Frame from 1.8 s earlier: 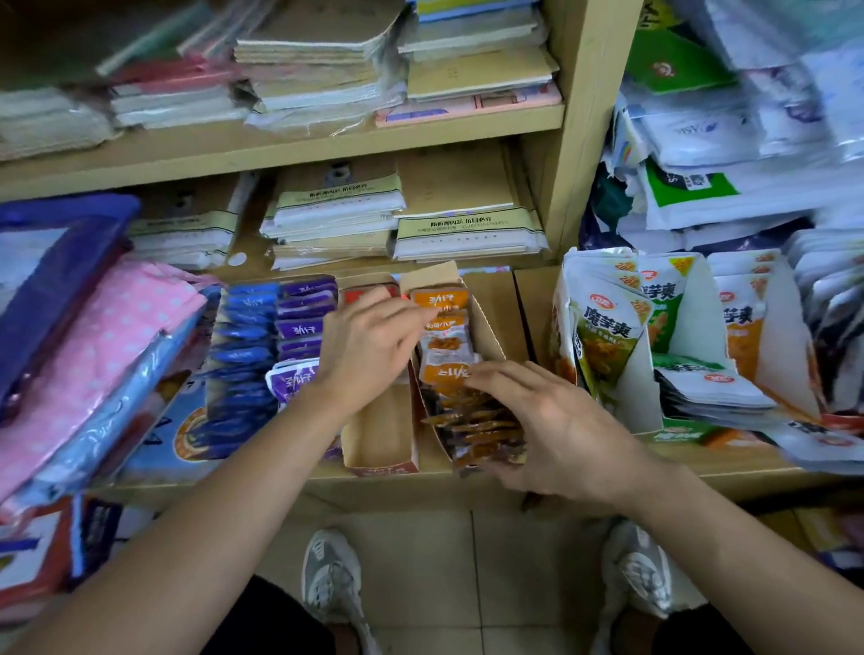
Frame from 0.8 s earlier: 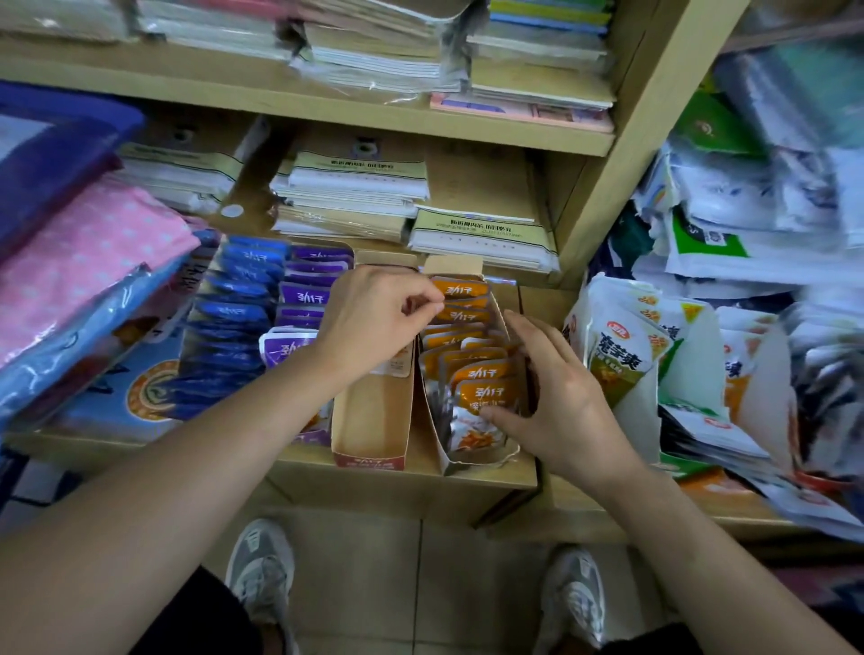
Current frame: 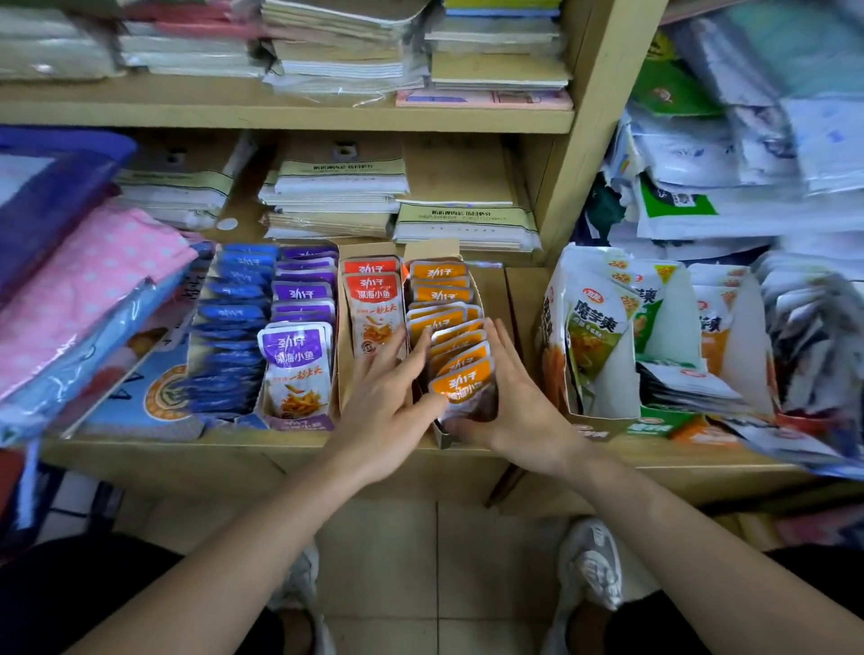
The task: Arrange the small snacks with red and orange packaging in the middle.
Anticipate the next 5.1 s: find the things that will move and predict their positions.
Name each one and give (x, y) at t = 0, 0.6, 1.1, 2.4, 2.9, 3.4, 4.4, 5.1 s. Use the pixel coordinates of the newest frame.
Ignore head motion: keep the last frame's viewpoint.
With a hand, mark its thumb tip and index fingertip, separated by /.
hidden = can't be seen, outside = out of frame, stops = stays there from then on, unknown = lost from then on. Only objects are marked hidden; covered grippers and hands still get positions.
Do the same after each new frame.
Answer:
red cardboard snack box: (367, 344) (367, 344) (367, 344) (367, 344) (367, 344) (367, 344) (367, 344) (360, 374)
left hand: (452, 385)/(436, 319) (453, 382)/(422, 304) (447, 381)/(419, 300) (436, 298)/(444, 290) (433, 292)/(437, 284) (411, 285)/(417, 268) (414, 288)/(415, 253) (390, 438)/(394, 399)
right hand: (440, 421)/(471, 319) (446, 412)/(483, 316) (444, 413)/(495, 323) (449, 413)/(488, 316) (449, 390)/(466, 334) (439, 388)/(478, 302) (425, 376)/(455, 296) (433, 413)/(454, 342)

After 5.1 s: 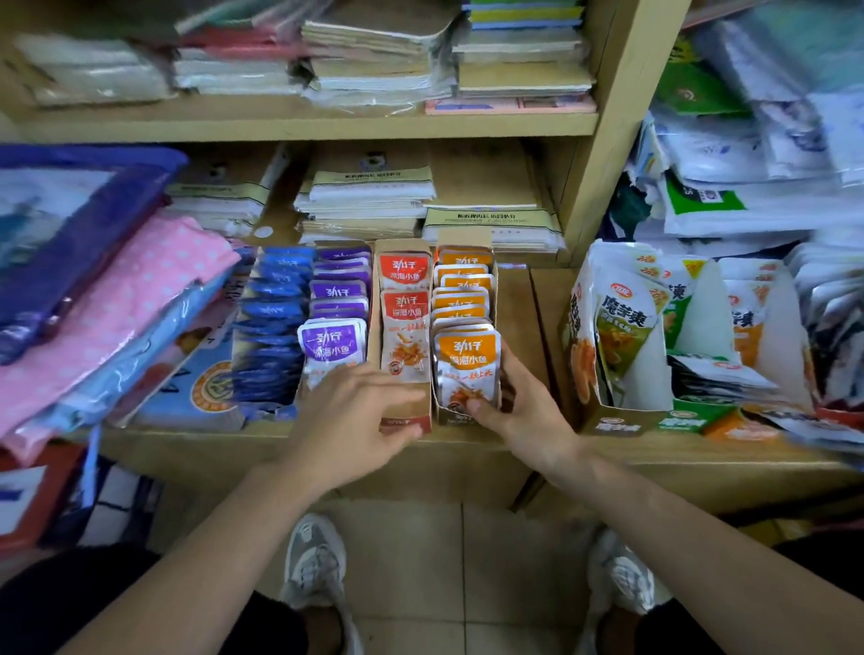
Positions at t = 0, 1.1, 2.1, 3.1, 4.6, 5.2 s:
orange snack packets: (464, 335) (467, 372) stops
red cardboard snack box: (405, 354) (391, 351) (374, 405) (379, 393) (395, 386) (396, 382)
red snack packet: (405, 334) (326, 353) (312, 384) (327, 416) (332, 422) (365, 411)
left hand: (423, 428)/(427, 391) (376, 455)/(407, 429) (375, 492)/(403, 475) (384, 488)/(402, 472) (410, 477)/(389, 445) (390, 441)/(380, 418)
right hand: (464, 405)/(483, 338) (400, 401)/(380, 376) (392, 423)/(398, 385) (398, 381)/(385, 345) (405, 346)/(383, 316) (415, 371)/(408, 323)

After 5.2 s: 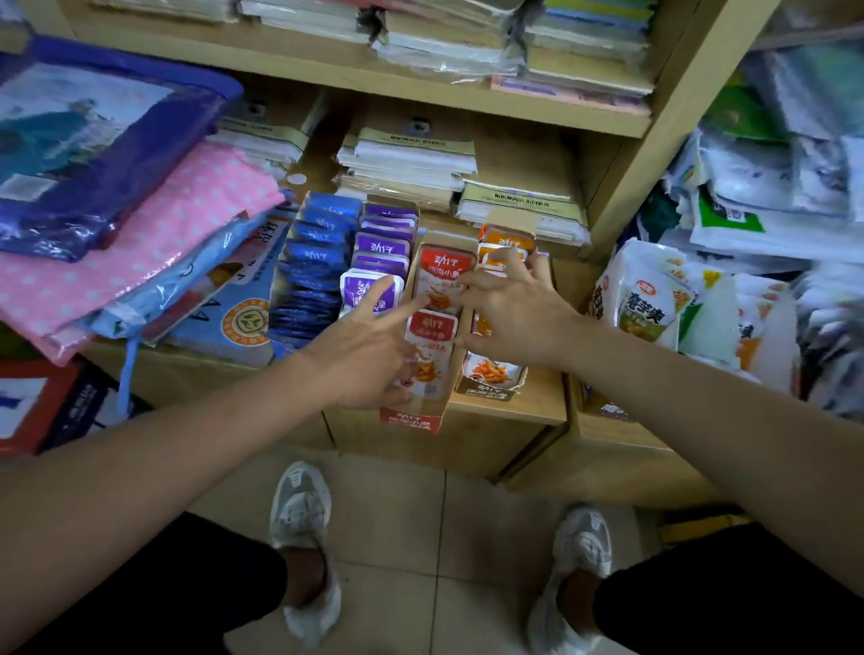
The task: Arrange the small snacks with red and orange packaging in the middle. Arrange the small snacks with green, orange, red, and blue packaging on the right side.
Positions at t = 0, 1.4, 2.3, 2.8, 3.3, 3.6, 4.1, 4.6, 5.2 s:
red cardboard snack box: (429, 340) (434, 332) (434, 332) (434, 332) (439, 304) (439, 300) (460, 286) stops
red snack packet: (427, 354) (435, 331) (444, 293) (449, 262) stops
left hand: (418, 393)/(404, 374) (440, 313)/(445, 292) (426, 260)/(426, 244) (417, 334)/(418, 314) (419, 374)/(418, 370) (422, 374)/(422, 360) (504, 413)/(519, 389) (525, 400)/(527, 388) (646, 346)/(634, 325)
right hand: (451, 332)/(446, 288) (460, 326)/(456, 262) (468, 260)/(464, 260) (473, 244)/(482, 228) (477, 210)/(472, 215) (487, 212)/(481, 195) (676, 292)/(671, 286) (659, 417)/(656, 390) (667, 436)/(645, 420)

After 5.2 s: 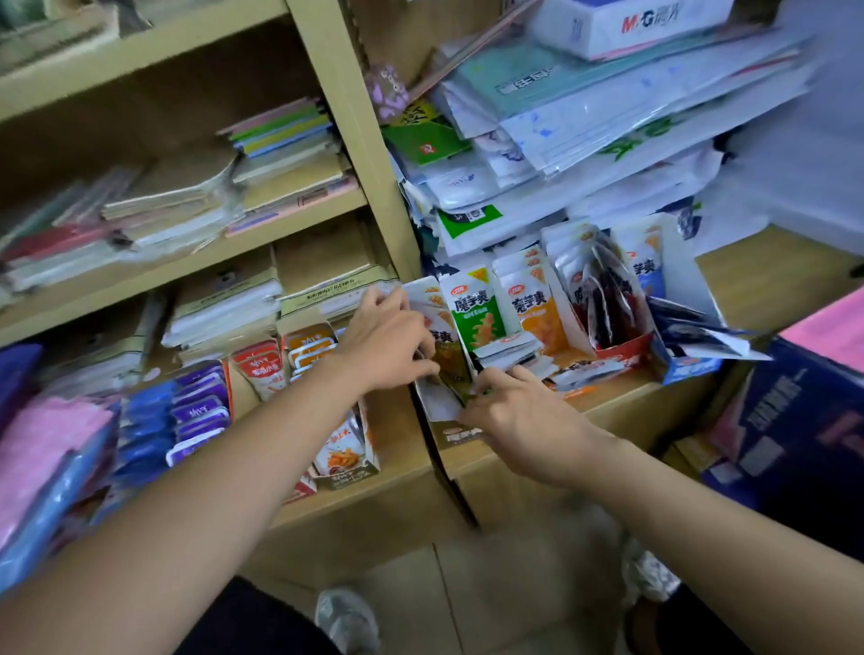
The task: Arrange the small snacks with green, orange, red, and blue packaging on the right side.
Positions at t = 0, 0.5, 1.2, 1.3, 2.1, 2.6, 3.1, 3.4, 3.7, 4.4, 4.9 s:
bunch of olive-yellow snack packets: (443, 338) (431, 345) (426, 314) (429, 309) (434, 302) (370, 297) (326, 284) (380, 305) (401, 302) (405, 317) (412, 339)
single olive-yellow snack packet: hidden hidden (412, 373) (412, 373) (412, 373) (412, 342) (416, 343) (419, 331) (414, 350) hidden hidden
olive and white snack box: (445, 402) (440, 397) (430, 394) (430, 394) (430, 394) (430, 394) (430, 394) (430, 394) (430, 394) (409, 387) (403, 397)
left hand: (444, 366)/(433, 352) (429, 322)/(425, 327) (391, 310)/(382, 284) (417, 329)/(402, 291) (396, 316)/(397, 296) (362, 288)/(349, 272) (312, 280)/(297, 266) (370, 300)/(357, 279) (393, 306)/(380, 279) (388, 309)/(385, 294) (409, 326)/(388, 305)
right hand: (499, 434)/(474, 431) (462, 400)/(454, 389) (443, 314)/(454, 318) (442, 314)/(455, 316) (453, 299)/(459, 295) (439, 295)/(443, 281) (437, 311)/(451, 315) (435, 285)/(438, 291) (439, 291)/(437, 296) (441, 281)/(438, 283) (443, 305)/(429, 293)

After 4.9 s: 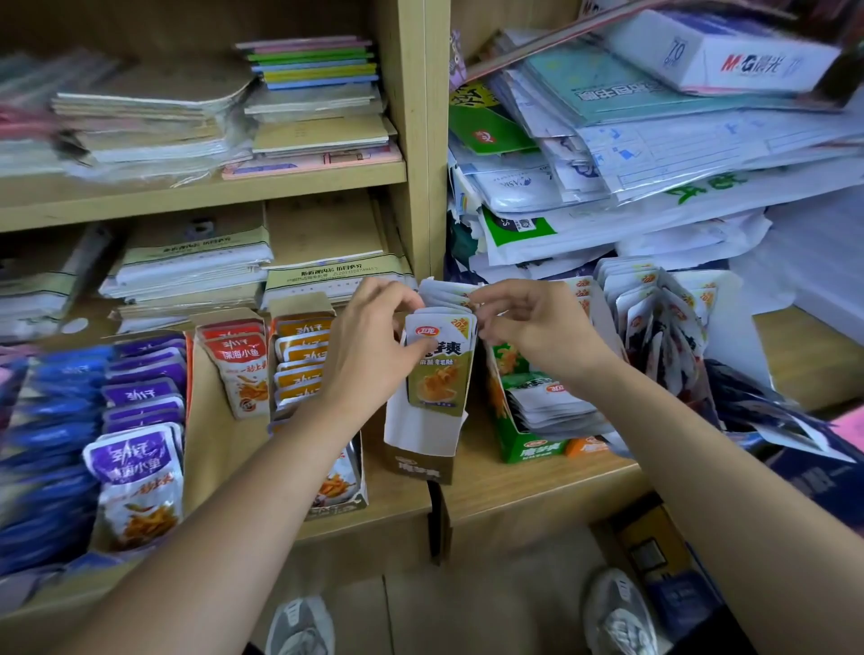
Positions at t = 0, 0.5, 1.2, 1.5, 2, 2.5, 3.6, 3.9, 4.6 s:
bunch of olive-yellow snack packets: (439, 354) (448, 352) (443, 361) (499, 374) stops
olive and white snack box: (424, 425) (465, 427) (459, 426) (467, 429) stops
green snack packets: (551, 406) (551, 406) (551, 406) (554, 403) (566, 399) (544, 359) (538, 372) stops
left hand: (439, 338)/(420, 308) (438, 315)/(411, 257) (439, 307)/(448, 270) (459, 318)/(463, 275) (531, 396)/(538, 384) (505, 302)/(509, 296) (498, 289)/(512, 279) (500, 304)/(515, 295) (510, 325)/(528, 321)
right hand: (486, 323)/(473, 305) (477, 326)/(466, 287) (510, 463)/(454, 457) (541, 440)/(520, 365) (590, 383)/(588, 382) (576, 423)/(571, 411) (556, 323)/(560, 325) (551, 313)/(546, 284) (568, 379)/(557, 374)

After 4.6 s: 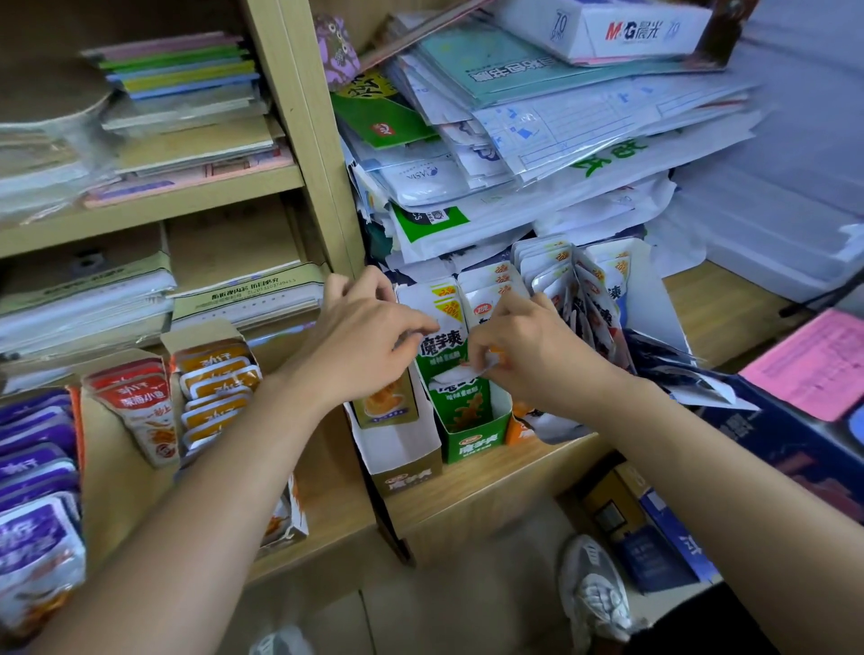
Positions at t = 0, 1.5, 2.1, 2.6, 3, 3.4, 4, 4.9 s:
left hand: (427, 325)/(447, 317) (436, 362)/(462, 359) (439, 320)/(441, 303) (437, 299)/(436, 293) (439, 317)/(447, 310) (447, 313)/(445, 297) (435, 284)/(443, 280) (429, 310)/(425, 285)
right hand: (495, 369)/(481, 368) (501, 385)/(482, 339) (499, 415)/(495, 411) (491, 387)/(500, 393) (485, 381)/(504, 394) (491, 389)/(495, 393) (476, 344)/(495, 355) (450, 343)/(474, 307)

